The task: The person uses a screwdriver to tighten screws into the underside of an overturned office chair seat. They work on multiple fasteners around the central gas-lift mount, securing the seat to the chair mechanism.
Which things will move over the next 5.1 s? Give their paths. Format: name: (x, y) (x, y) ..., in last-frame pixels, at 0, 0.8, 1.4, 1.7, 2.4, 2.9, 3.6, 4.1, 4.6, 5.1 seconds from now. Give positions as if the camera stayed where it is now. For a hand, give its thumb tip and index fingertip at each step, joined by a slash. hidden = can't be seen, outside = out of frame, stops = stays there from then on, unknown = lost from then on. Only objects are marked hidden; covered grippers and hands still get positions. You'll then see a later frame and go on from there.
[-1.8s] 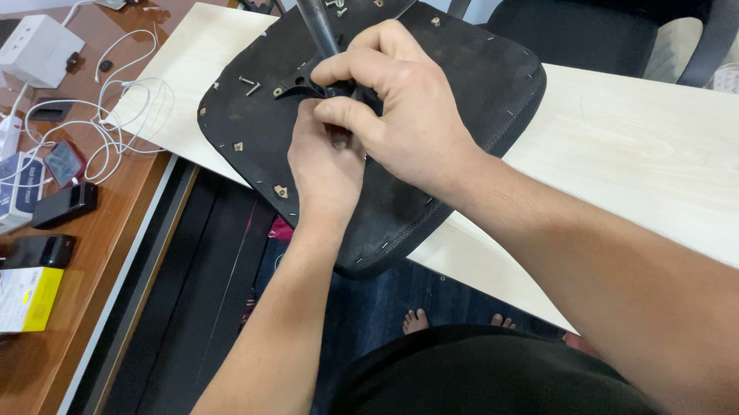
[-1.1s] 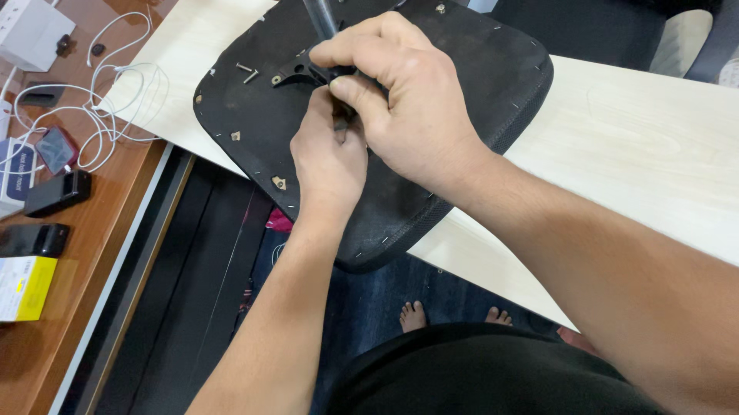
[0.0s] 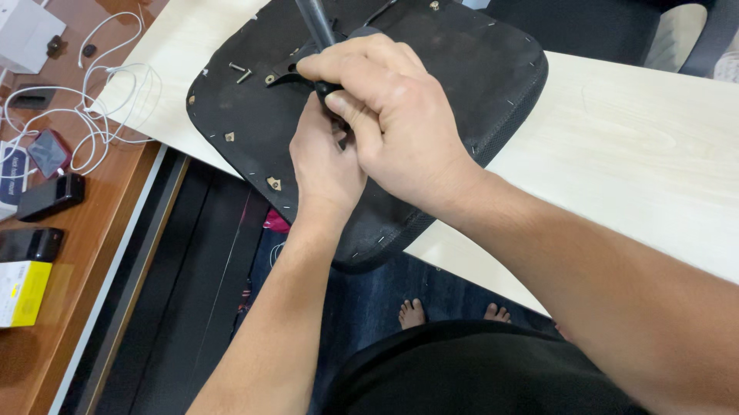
black-handled screwdriver: (336, 115) (336, 112) (341, 110) (345, 104) (335, 107) (332, 108) (335, 106) (335, 104) (332, 107) (324, 105)
left hand: (371, 105)/(348, 107) (347, 117)/(337, 108) (354, 115)/(341, 109) (356, 115)/(348, 104) (345, 119)/(337, 107) (357, 111)/(344, 109) (346, 118)/(335, 99) (353, 118)/(338, 101) (363, 106)/(333, 104) (367, 105)/(343, 100)
right hand: (335, 95)/(308, 64) (326, 101)/(318, 61) (330, 98)/(325, 53) (349, 87)/(333, 57) (339, 82)/(327, 66) (326, 88)/(327, 61) (333, 74)/(314, 55) (330, 77)/(323, 48) (325, 80)/(308, 52) (317, 84)/(304, 56)

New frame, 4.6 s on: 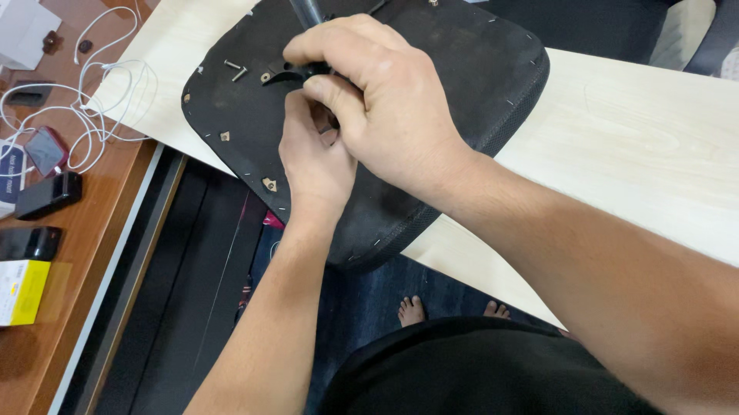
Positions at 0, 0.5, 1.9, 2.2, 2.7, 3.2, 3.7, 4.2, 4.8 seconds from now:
black office chair seat with gas-lift mount: (363, 104) (363, 104) (363, 104) (363, 104) (363, 104) (363, 104) (363, 104) (323, 87) (325, 85)
black-handled screwdriver: (326, 106) (318, 104) (333, 103) (336, 94) (347, 72) (416, 113) (452, 142) (458, 140) (463, 160)
silver screw: hidden hidden hidden hidden (310, 137) (284, 132) (269, 100) stops
left hand: (359, 105)/(328, 102) (362, 103)/(338, 98) (355, 118)/(351, 110) (352, 144)/(347, 133) (352, 144)/(354, 133) (324, 114)/(325, 118) (288, 124)/(243, 128) (265, 119)/(217, 125) (257, 98)/(217, 92)
right hand: (317, 79)/(299, 50) (309, 83)/(295, 55) (331, 93)/(318, 39) (328, 87)/(318, 32) (349, 51)/(353, 27) (446, 26)/(449, 38) (504, 83)/(521, 79) (523, 83)/(529, 90) (550, 94)/(540, 103)

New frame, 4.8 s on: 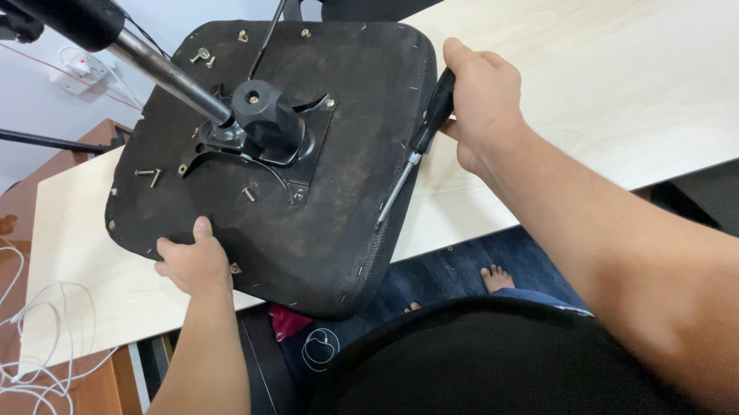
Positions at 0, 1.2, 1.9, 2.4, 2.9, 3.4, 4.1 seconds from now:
black office chair seat with gas-lift mount: (268, 161) (278, 153) (357, 111) (366, 109) (390, 115) (366, 125) (341, 155)
black-handled screwdriver: (420, 143) (475, 166) (542, 211) (585, 178) (632, 205) (533, 197) (389, 137)
left hand: (203, 221)/(161, 242) (198, 228)/(178, 243) (253, 154)/(241, 149) (366, 214)/(308, 160) (352, 253)/(314, 165) (281, 246)/(256, 177) (360, 196)/(357, 163)
right hand: (451, 45)/(445, 58) (426, 98)/(436, 112) (512, 120)/(518, 138) (552, 96)/(592, 72) (570, 137)/(599, 118) (505, 220)/(534, 193) (399, 99)/(402, 119)

